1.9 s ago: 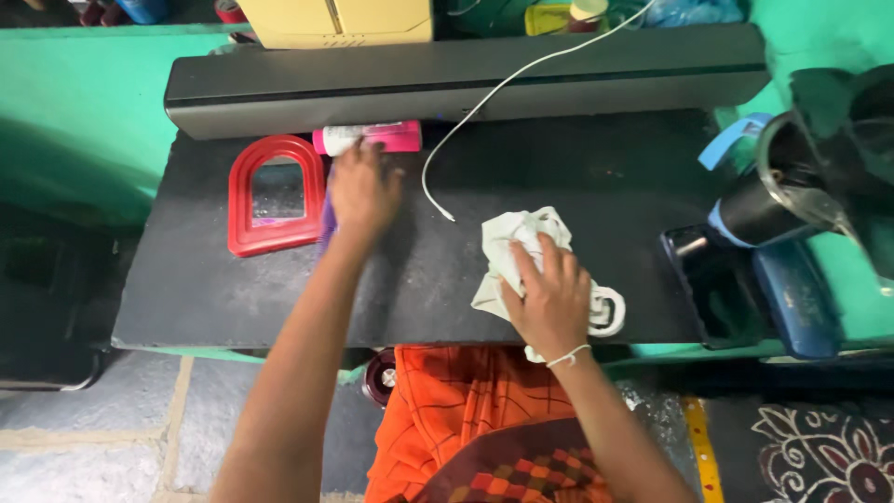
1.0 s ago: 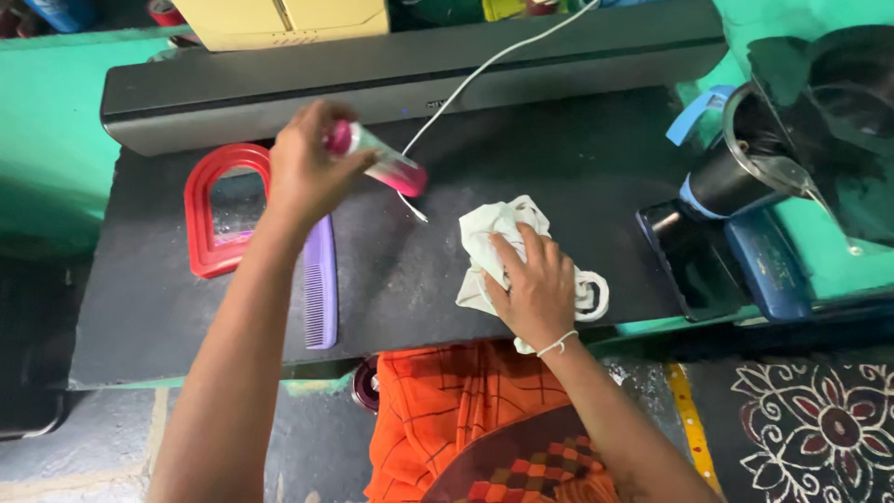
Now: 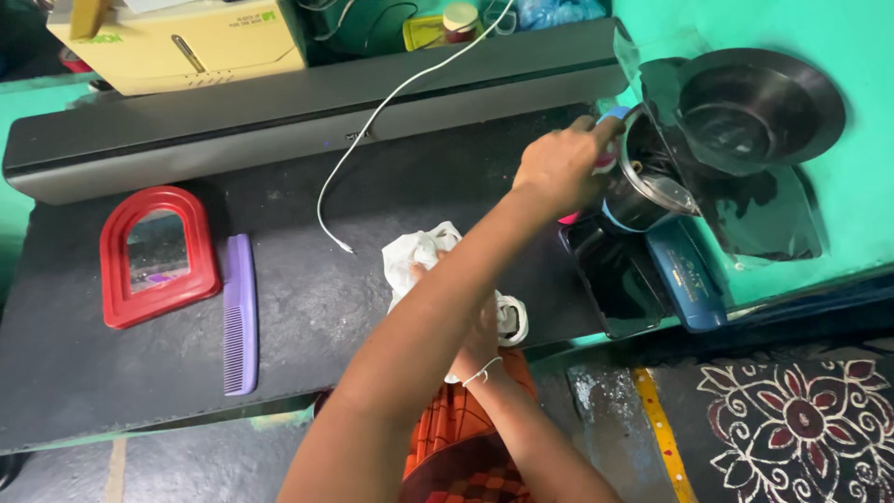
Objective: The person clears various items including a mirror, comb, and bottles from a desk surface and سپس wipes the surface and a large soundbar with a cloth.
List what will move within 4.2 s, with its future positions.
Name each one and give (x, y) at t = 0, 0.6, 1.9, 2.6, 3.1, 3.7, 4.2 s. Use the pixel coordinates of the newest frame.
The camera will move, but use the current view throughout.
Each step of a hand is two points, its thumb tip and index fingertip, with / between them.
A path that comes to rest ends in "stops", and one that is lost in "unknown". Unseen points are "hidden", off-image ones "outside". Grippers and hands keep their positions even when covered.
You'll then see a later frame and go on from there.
large pink and white bottle: (592, 175) (594, 151) stops
red framed mirror: (158, 254) (158, 254) (388, 262) (455, 252) (401, 200) (544, 191) (377, 239)
white cloth: (426, 268) (442, 281) (439, 220) (483, 222) (447, 298) (442, 283) (442, 283)
left hand: (605, 187)/(617, 122) (313, 210)/(258, 173) (373, 279)/(361, 237) (437, 330)/(416, 280) (385, 277)/(351, 233) (403, 286)/(375, 242) (263, 354)/(233, 306)
right hand: (417, 296)/(415, 265) (412, 309)/(414, 267) (426, 245)/(440, 203) (457, 238)/(443, 240) (433, 282)/(452, 240) (574, 244)/(592, 217) (376, 321)/(385, 319)

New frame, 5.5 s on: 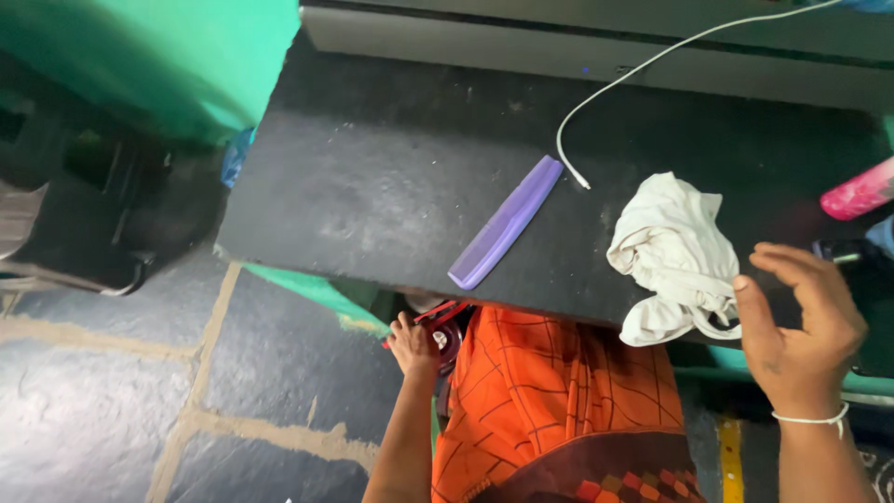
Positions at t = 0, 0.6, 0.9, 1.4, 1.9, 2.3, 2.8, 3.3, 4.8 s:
red framed mirror: (426, 321) (399, 344) stops
purple comb: (506, 222) (506, 222) (537, 233) (502, 147) (587, 254) (581, 249) (575, 263) (565, 250) hidden
white cloth: (675, 260) (679, 272) (665, 273) (659, 272) (663, 270) (667, 270) (673, 268) (671, 266) (695, 286)
left hand: (425, 334)/(424, 328) (493, 359)/(495, 331) (542, 299)/(535, 265) (475, 221)/(481, 195) (547, 290)/(510, 233) (626, 371)/(627, 288) (559, 313)/(590, 292) (531, 311)/(553, 289) (597, 215)/(588, 195)
right hand: (744, 278)/(760, 268) (709, 292)/(743, 249) (657, 299)/(697, 245) (664, 308)/(710, 256) (667, 308)/(716, 257) (671, 308)/(717, 256) (665, 305)/(710, 253) (665, 306)/(708, 254) outside

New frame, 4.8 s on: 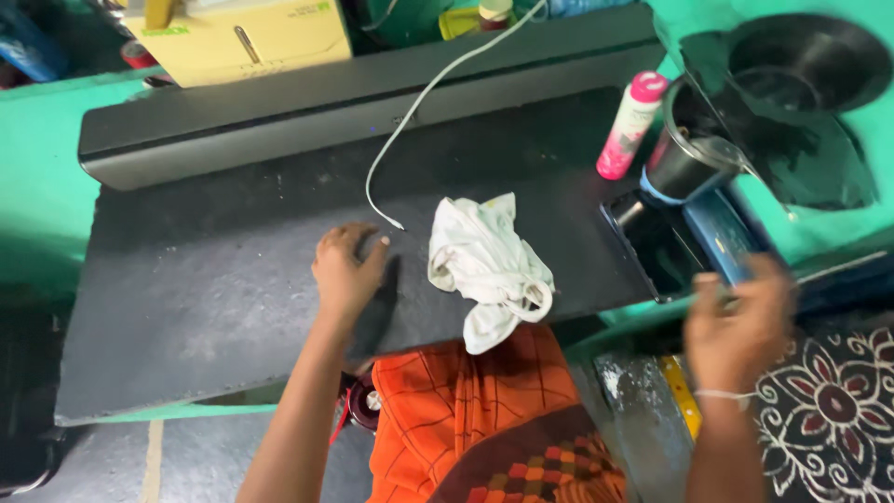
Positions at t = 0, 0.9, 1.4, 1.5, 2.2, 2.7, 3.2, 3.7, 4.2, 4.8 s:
white cloth: (486, 265) (476, 244) (477, 234) (475, 232) (474, 233) (480, 234) (475, 238) (548, 98) (387, 179) (495, 83)
long dark grey soundbar: (380, 98) (378, 87) (380, 89) (374, 87) (354, 113) (330, 167) (325, 167) (335, 159) (341, 146) (327, 146)
left hand: (383, 241)/(372, 228) (349, 147)/(342, 58) (349, 153)/(343, 48) (343, 148)/(343, 47) (322, 178)/(320, 81) (297, 243)/(292, 140) (354, 216)/(311, 137) (372, 143)/(338, 117) (353, 127)/(326, 101) (369, 133)/(326, 112)
right hand: (691, 277)/(726, 265) (473, 261)/(479, 210) (473, 256)/(481, 203) (474, 257)/(481, 204) (471, 256)/(478, 202) (475, 252)/(485, 206) (483, 252)/(484, 211) (548, 90)/(569, 49) (371, 179)/(371, 137) (489, 68)/(481, 34)

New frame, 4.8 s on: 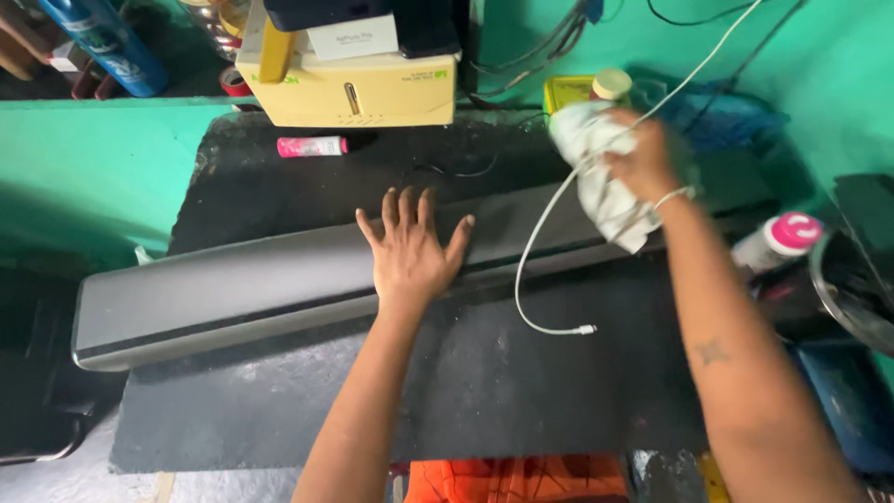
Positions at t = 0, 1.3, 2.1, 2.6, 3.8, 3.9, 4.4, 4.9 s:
white cloth: (603, 170) (449, 158) (429, 153) (429, 167) (465, 271) (482, 259) (516, 226) (689, 211)
long dark grey soundbar: (433, 253) (453, 249) (458, 250) (444, 255) (439, 263) (436, 260) (434, 258) (425, 271)
left hand: (469, 223)/(424, 188) (465, 215)/(425, 185) (463, 216)/(419, 178) (468, 222)/(422, 175) (442, 218)/(417, 187) (439, 212)/(411, 185) (440, 216)/(401, 192) (454, 220)/(409, 193)
right hand: (601, 155)/(600, 117) (471, 148)/(453, 126) (461, 161)/(447, 134) (455, 174)/(439, 148) (474, 277)/(479, 243) (508, 255)/(516, 219) (511, 239)/(521, 212) (685, 193)/(721, 157)

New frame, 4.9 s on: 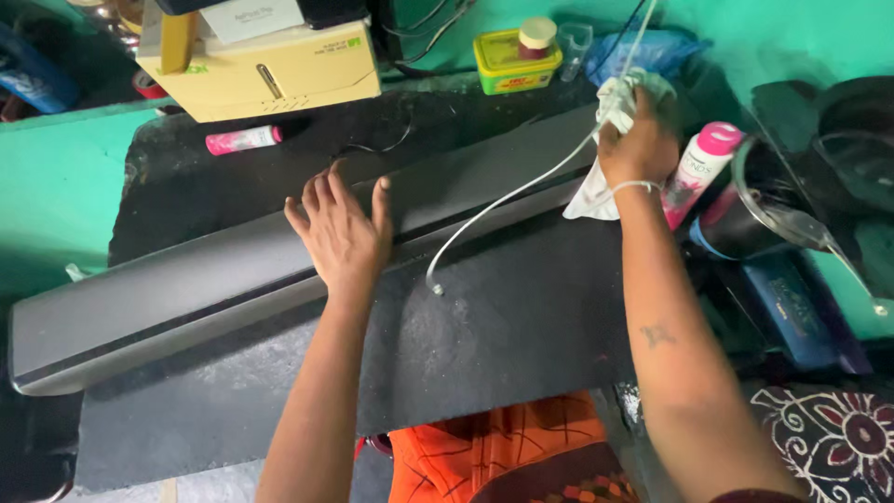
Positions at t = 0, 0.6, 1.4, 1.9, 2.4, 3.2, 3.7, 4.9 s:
white cloth: (617, 142) (430, 249) (527, 200) (444, 177) (449, 162) (449, 159) (426, 168) (399, 133)
long dark grey soundbar: (370, 240) (375, 230) (390, 214) (393, 203) (393, 201) (383, 205) (346, 202) (278, 222)
small pink and white bottle: (243, 140) (243, 140) (243, 140) (243, 140) (243, 140) (259, 157) (58, 228) (9, 234)
left hand: (384, 182)/(335, 161) (382, 182)/(337, 168) (368, 177)/(354, 177) (384, 171)/(348, 164) (379, 180)/(365, 173) (259, 170)/(249, 150) (77, 248)/(34, 225) (40, 236)/(14, 243)
right hand: (611, 125)/(637, 84) (430, 249)/(427, 212) (543, 204)/(558, 160) (434, 151)/(439, 120) (429, 127)/(446, 94) (432, 132)/(446, 94) (414, 158)/(426, 118) (363, 144)/(383, 102)

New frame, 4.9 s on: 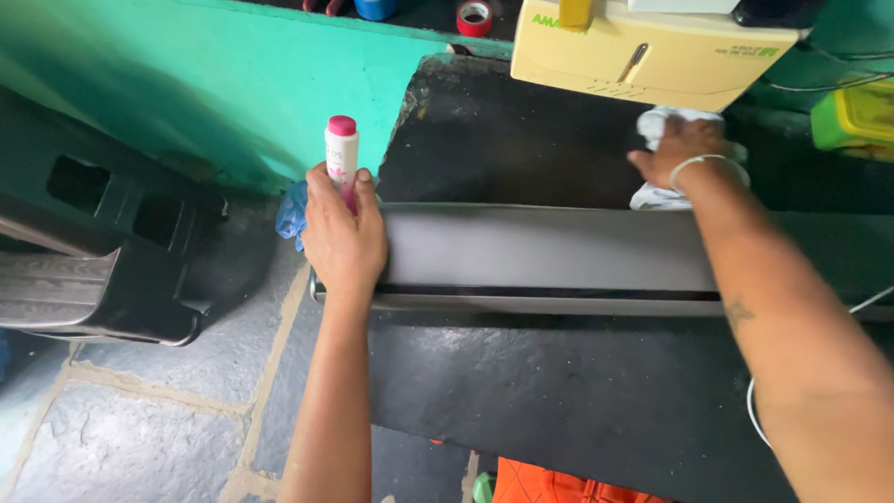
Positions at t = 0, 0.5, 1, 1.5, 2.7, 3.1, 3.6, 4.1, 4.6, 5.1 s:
white cloth: (680, 156) (541, 123) (381, 174) (560, 161) (696, 156) (508, 98) (321, 140) (672, 169) (399, 162) (629, 164)
long dark grey soundbar: (629, 263) (592, 252) (608, 270) (618, 264) (617, 263) (590, 259) (592, 275) (579, 274) (590, 276) (595, 267)
right hand: (632, 153)/(676, 113) (478, 120)/(500, 79) (364, 198)/(347, 178) (567, 201)/(560, 138) (669, 152)/(696, 127) (474, 130)/(495, 86) (375, 173)/(360, 134) (694, 204)/(679, 177) (396, 178)/(396, 159) (633, 188)/(623, 133)

